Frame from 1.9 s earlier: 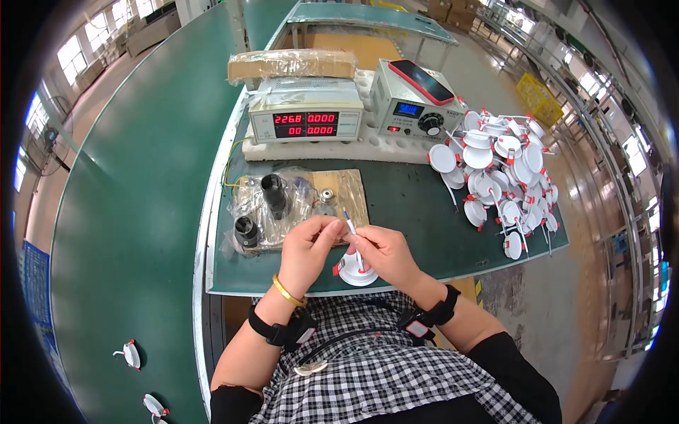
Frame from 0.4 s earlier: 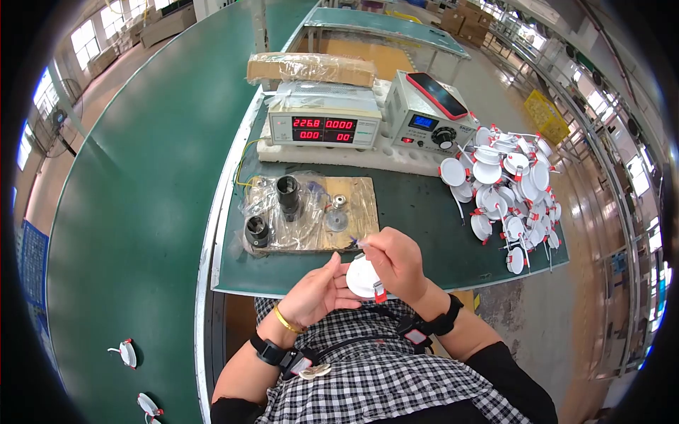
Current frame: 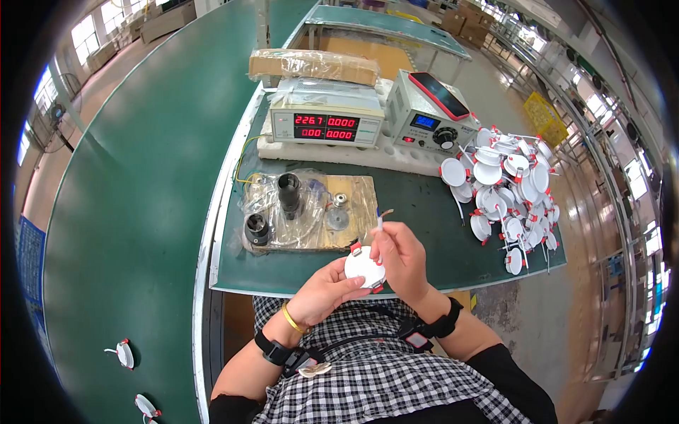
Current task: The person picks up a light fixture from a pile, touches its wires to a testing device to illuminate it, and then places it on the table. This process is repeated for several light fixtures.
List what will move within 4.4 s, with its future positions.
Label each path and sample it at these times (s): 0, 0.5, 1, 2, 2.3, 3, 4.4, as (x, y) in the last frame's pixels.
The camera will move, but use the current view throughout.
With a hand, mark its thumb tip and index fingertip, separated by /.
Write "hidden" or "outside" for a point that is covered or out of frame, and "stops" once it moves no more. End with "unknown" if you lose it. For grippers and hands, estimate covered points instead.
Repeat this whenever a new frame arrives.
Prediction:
white round downlight with red clips: (364, 268) (369, 272) (370, 262) (380, 240) (377, 240) (375, 242) (379, 238)
left hand: (361, 277)/(371, 262) (356, 266)/(372, 262) (368, 259)/(379, 257) (369, 235)/(385, 232) (374, 238)/(387, 235) stops
right hand: (376, 240)/(374, 235) (380, 226)/(371, 231) (364, 218)/(366, 224) (358, 212)/(362, 212) stops

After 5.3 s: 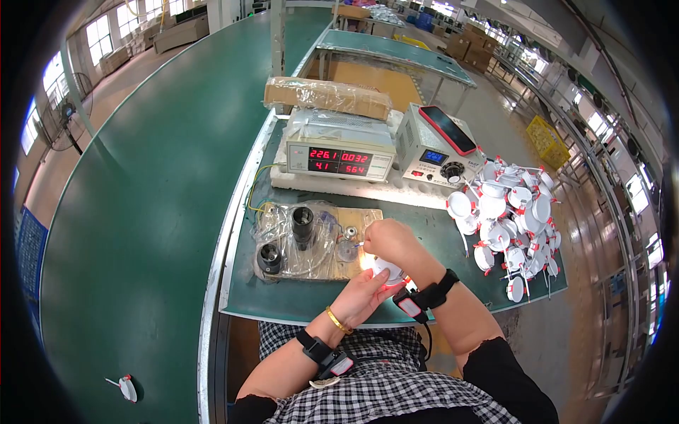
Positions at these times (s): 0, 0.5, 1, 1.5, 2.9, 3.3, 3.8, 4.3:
white round downlight with red clips: (387, 272) (387, 271) (388, 273) (377, 282) (394, 297) (400, 274) (400, 273) (237, 304)
left hand: (387, 270)/(400, 268) (386, 269)/(400, 268) (380, 266)/(400, 267) (358, 290)/(375, 278) (376, 289)/(398, 290) (386, 272)/(408, 273) (388, 268)/(407, 265) (233, 317)/(242, 300)
right hand: (367, 248)/(372, 245) (367, 247)/(373, 244) (369, 248)/(375, 244) (382, 292)/(385, 248) (381, 264)/(378, 261) (381, 247)/(383, 250) (383, 245)/(384, 247) (450, 256)/(448, 247)

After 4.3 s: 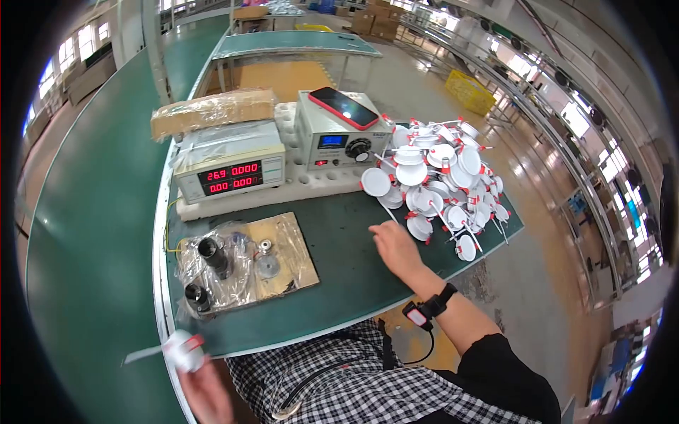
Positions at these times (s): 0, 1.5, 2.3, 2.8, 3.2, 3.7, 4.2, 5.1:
white round downlight with red clips: (185, 351) outside stops
white round downlight with red clips: (376, 182) (307, 313) (293, 300) (290, 301) stops
left hand: (183, 366)/(186, 347) (286, 316)/(281, 294) (294, 308)/(301, 296) (285, 307)/(302, 301) (291, 307)/(301, 300) (297, 311)/(301, 300) (296, 310)/(303, 301) (302, 318)/(300, 300)
right hand: (377, 239)/(372, 231) (313, 259)/(300, 264) (281, 256)/(290, 262) stops

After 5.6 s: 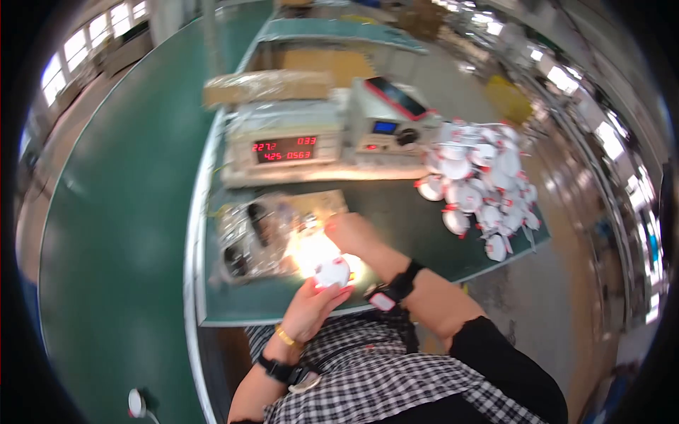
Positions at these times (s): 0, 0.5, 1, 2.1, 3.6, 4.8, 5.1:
white round downlight with red clips: (332, 273) (171, 343) hidden (131, 384) stops
white round downlight with red clips: (467, 197) (467, 197) (441, 208) (388, 294) (350, 283) (349, 278) (341, 271)
left hand: (336, 286)/(338, 271) (176, 366)/(174, 344) (259, 306)/(263, 287) (381, 294)/(378, 268) (329, 244)/(328, 237) (350, 287)/(351, 274) (346, 284)/(339, 268)
right hand: (326, 231)/(331, 234) (478, 208)/(476, 203) (469, 220)/(462, 215) (393, 263)/(386, 261) (357, 243)/(350, 250) (333, 233)/(342, 240) (326, 235)/(332, 244)

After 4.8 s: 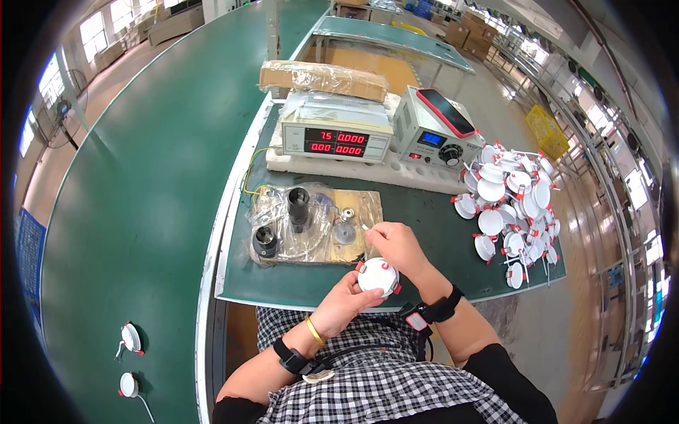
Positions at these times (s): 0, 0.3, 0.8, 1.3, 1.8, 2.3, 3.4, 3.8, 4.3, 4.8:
white round downlight with red clips: (377, 278) (363, 270) (361, 269) (363, 269) stops
left hand: (377, 286)/(379, 274) (373, 283)/(367, 267) (371, 280)/(366, 268) (366, 276)/(366, 273) (360, 271)/(369, 268) (363, 273)/(373, 271) (365, 275)/(372, 271) (367, 275)/(371, 271) (357, 267)/(373, 268) (369, 279)/(371, 269)

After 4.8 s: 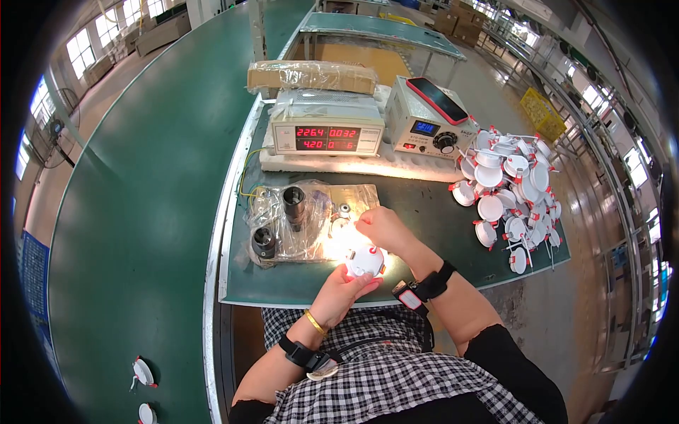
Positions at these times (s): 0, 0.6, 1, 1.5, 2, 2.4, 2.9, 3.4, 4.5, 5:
white round downlight with red clips: (365, 262) (364, 261) (365, 260) (347, 267) (278, 304) (213, 334) (140, 361) stops
white round downlight with red clips: (486, 233) (486, 233) (486, 233) (486, 233) (470, 244) (438, 268) (409, 283) (388, 272) (368, 272) (367, 273)
left hand: (370, 274)/(371, 263) (368, 271)/(373, 260) (374, 279)/(375, 259) (364, 282)/(366, 263) (205, 340)/(210, 321) (353, 266)/(360, 260) (388, 225)/(391, 218) (369, 236)/(370, 220) (360, 269)/(372, 268) (366, 273)/(372, 264)
right hand: (357, 224)/(367, 230) (358, 225)/(364, 232) (358, 225)/(364, 231) (366, 227)/(369, 234) (472, 250)/(480, 239) (454, 237)/(451, 243) (410, 254)/(401, 252) (406, 238)/(394, 235) (363, 227)/(368, 230) (363, 228)/(369, 232)

